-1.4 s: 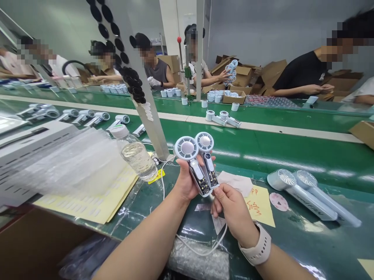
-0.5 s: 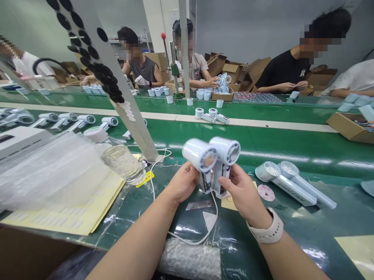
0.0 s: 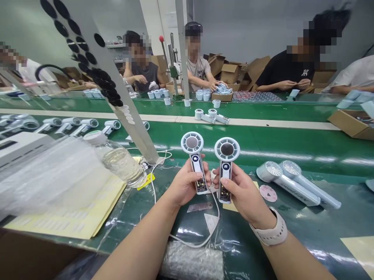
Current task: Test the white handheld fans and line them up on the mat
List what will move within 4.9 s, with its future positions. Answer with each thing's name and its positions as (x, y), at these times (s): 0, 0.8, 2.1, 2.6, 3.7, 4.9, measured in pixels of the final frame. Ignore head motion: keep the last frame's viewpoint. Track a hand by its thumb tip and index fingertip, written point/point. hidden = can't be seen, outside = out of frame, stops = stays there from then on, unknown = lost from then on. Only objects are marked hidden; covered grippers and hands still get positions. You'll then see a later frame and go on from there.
white handheld fan: (196, 161) (199, 163) (200, 165) (201, 167) (204, 171) (210, 172)
white handheld fan: (226, 167) (225, 168) (224, 169) (228, 170) (234, 174) (231, 175)
left hand: (204, 175)/(203, 158) (208, 177)/(205, 159) (209, 172)/(205, 166) (199, 162)/(198, 163) (202, 168)/(207, 167) (207, 169)/(202, 170)
right hand: (219, 177)/(217, 168) (220, 175)/(218, 168) (219, 173)/(216, 165) (233, 159)/(216, 171) (239, 167)/(229, 167) (232, 170)/(226, 162)

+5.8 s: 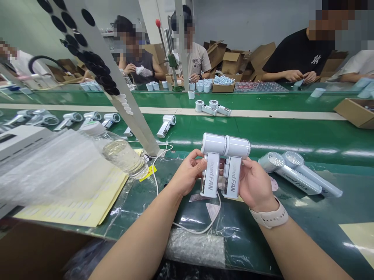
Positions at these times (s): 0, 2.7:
white handheld fan: (234, 165) (228, 156)
right hand: (238, 159)/(233, 148) (210, 171)/(218, 149)

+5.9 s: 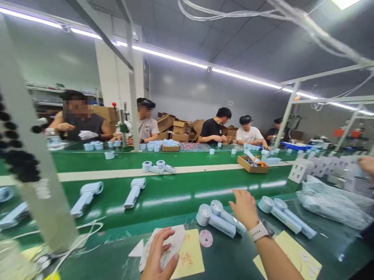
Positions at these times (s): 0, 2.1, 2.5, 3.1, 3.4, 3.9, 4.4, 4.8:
white handheld fan: (87, 198) hidden hidden hidden (94, 243) (88, 248) stops
white handheld fan: (134, 193) hidden hidden hidden (134, 223) (128, 224) stops
white charging cable: (82, 237) hidden hidden (65, 261) outside outside outside outside
pinkish-white wiping cloth: (165, 247) hidden hidden (150, 249) stops

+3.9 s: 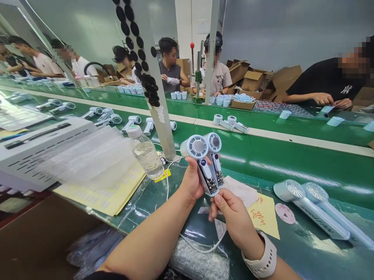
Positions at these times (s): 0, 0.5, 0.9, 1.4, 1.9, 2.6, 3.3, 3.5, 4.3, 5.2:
white handheld fan: (202, 163) (196, 161) (200, 162) (243, 171) (238, 160) (237, 165) (237, 166) (236, 166) (232, 169) (238, 172)
white handheld fan: (215, 157) (215, 158) (217, 156) (260, 162) (277, 168) (263, 171) (259, 174) (258, 174) (260, 175) (271, 182)
white charging cable: (196, 248) (195, 242) (195, 245) (200, 232) stops
left hand: (188, 157)/(210, 165) (179, 150)/(203, 162) (184, 156)/(209, 164) (228, 175)/(229, 171) (232, 176)/(226, 161) (233, 180)/(230, 164) (233, 173)/(228, 167) (233, 173)/(228, 166) (224, 163)/(219, 165) (230, 171)/(231, 173)
right hand: (214, 192)/(212, 205) (218, 191)/(216, 205) (221, 187)/(219, 204) (242, 183)/(239, 167) (246, 180)/(242, 172) (244, 181)/(242, 175) (246, 177)/(241, 179) (244, 178)/(240, 178) (258, 169)/(241, 177) (265, 174)/(254, 181)

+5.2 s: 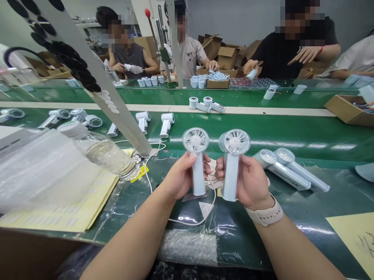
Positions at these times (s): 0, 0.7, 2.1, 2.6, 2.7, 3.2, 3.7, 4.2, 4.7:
white handheld fan: (197, 159) (207, 158) (158, 174) (171, 155) (176, 159) (177, 160) (200, 165) (256, 136) outside
white handheld fan: (233, 162) (236, 159) (269, 198) (263, 161) (248, 159) (276, 167) (217, 172) (288, 143) outside
left hand: (201, 156)/(205, 158) (206, 160)/(201, 155) (174, 180)/(188, 173) (197, 160)/(193, 154) (187, 156)/(191, 158) (204, 167)/(201, 152) (194, 157)/(215, 157) (214, 158)/(208, 143) (212, 164)/(211, 153)
right hand: (237, 152)/(228, 161) (239, 149)/(232, 143) (248, 169)/(243, 163) (237, 163)/(241, 153) (235, 165)/(241, 158) (242, 170)/(244, 160) (218, 158)/(215, 149) (262, 156)/(298, 114) (356, 173)/(373, 169)

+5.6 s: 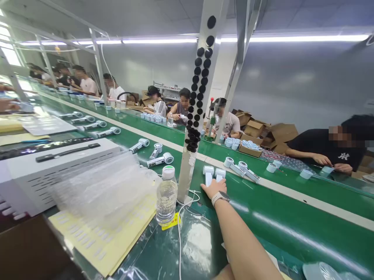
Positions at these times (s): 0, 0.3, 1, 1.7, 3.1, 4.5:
white handheld fan: (208, 174) (215, 188) (273, 254) (255, 223) (291, 252) (308, 260)
white handheld fan: (220, 176) (228, 188) outside (268, 222) (284, 237) (306, 249)
white charging cable: (179, 245) (179, 245) (179, 245) outside outside outside
pinkish-white wiping cloth: hidden hidden (223, 230) (241, 265) hidden hidden
right hand: (209, 184)/(213, 181) (219, 193)/(222, 193) (256, 240)/(241, 237) (252, 263)/(243, 264) (252, 276)/outside (262, 261)/(253, 278)

